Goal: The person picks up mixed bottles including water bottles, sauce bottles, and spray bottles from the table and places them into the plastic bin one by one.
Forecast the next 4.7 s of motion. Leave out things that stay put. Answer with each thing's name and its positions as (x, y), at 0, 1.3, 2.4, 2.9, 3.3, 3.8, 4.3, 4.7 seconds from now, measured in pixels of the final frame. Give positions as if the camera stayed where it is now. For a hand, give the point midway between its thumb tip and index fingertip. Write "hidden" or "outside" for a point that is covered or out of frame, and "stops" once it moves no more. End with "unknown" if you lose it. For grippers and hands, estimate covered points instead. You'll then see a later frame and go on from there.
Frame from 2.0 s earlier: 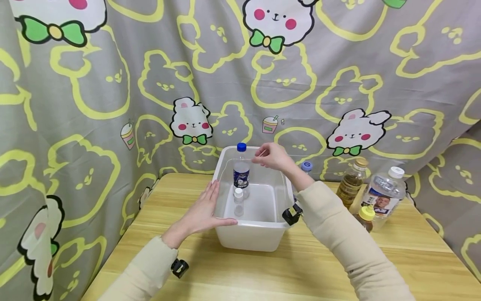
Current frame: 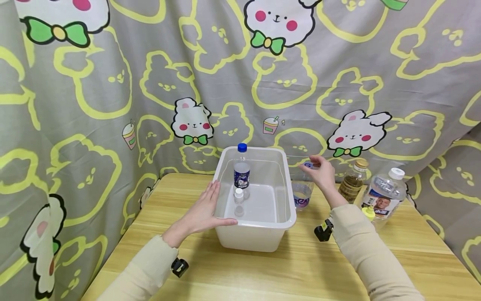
clear water bottle with lavender cap: (302, 189) (302, 189) (304, 189) (308, 191) (308, 193) (310, 197) stops
right hand: (307, 162) (308, 167) (314, 165) (319, 166) (320, 170) (327, 172) (335, 173) (339, 166)

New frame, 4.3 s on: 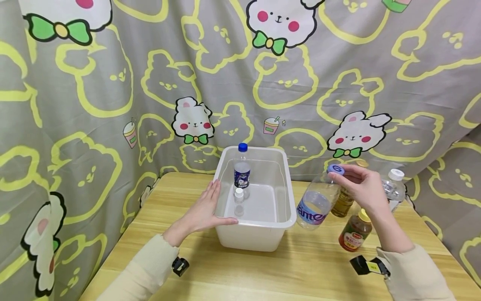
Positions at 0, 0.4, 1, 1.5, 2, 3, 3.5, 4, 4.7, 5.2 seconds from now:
clear water bottle with lavender cap: (319, 199) (322, 197) (323, 184) (310, 176) (288, 177) (264, 191) (255, 197) (245, 202) (236, 207) (234, 209)
right hand: (336, 173) (340, 167) (345, 152) (330, 145) (306, 146) (271, 164) (259, 172) (246, 181) (233, 187) (231, 191)

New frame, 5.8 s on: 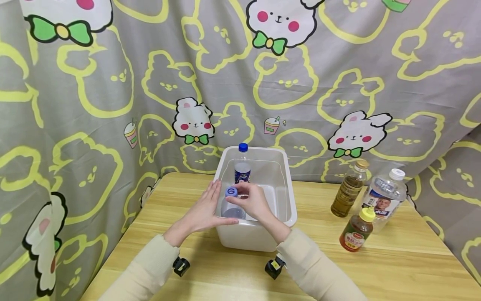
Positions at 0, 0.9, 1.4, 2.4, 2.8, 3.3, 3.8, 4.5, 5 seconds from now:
right hand: (228, 194) (228, 195) (228, 197) (232, 198) (241, 198) (258, 200) (281, 201) (319, 205) (343, 212)

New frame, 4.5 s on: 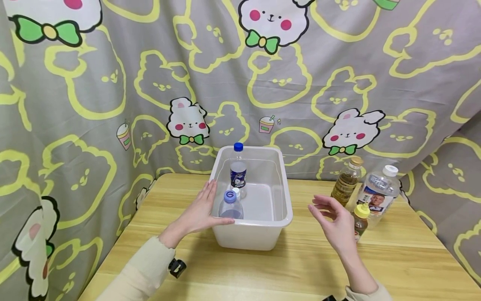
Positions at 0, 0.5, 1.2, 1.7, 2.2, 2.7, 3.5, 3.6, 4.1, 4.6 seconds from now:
sauce bottle with yellow cap: (359, 222) (359, 222) (359, 222) (351, 227) (350, 227) (350, 227) (351, 228) (351, 228) (347, 224) (341, 221)
right hand: (314, 203) (339, 209) (365, 212) (370, 214) (366, 212) (363, 210) (365, 212) (365, 212) (361, 206) (354, 201)

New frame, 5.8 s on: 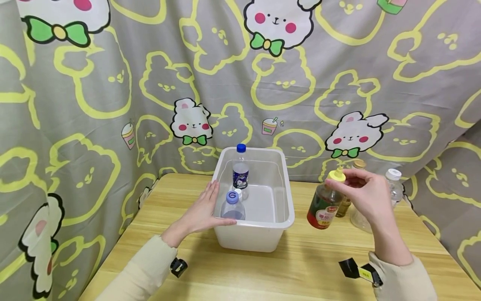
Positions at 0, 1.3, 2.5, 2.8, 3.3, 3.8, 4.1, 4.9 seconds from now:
sauce bottle with yellow cap: (325, 203) (305, 171) (280, 157) (275, 157) (272, 160) (267, 165) (266, 167) (264, 173)
right hand: (336, 179) (310, 145) (281, 134) (277, 135) (271, 139) (266, 145) (266, 148) (265, 155)

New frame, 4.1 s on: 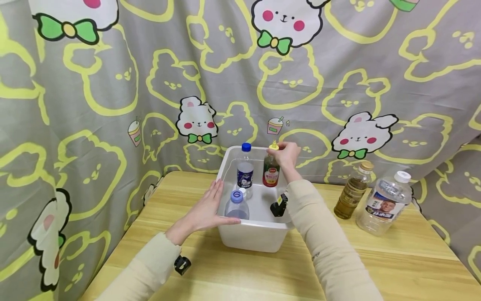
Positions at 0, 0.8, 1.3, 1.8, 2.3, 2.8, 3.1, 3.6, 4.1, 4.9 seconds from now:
sauce bottle with yellow cap: (271, 167) (270, 173) (267, 176) (266, 178) (265, 180) stops
right hand: (272, 148) (270, 155) (268, 158) (267, 161) (268, 164) (266, 165) (266, 166) (264, 166) (265, 165) (264, 154)

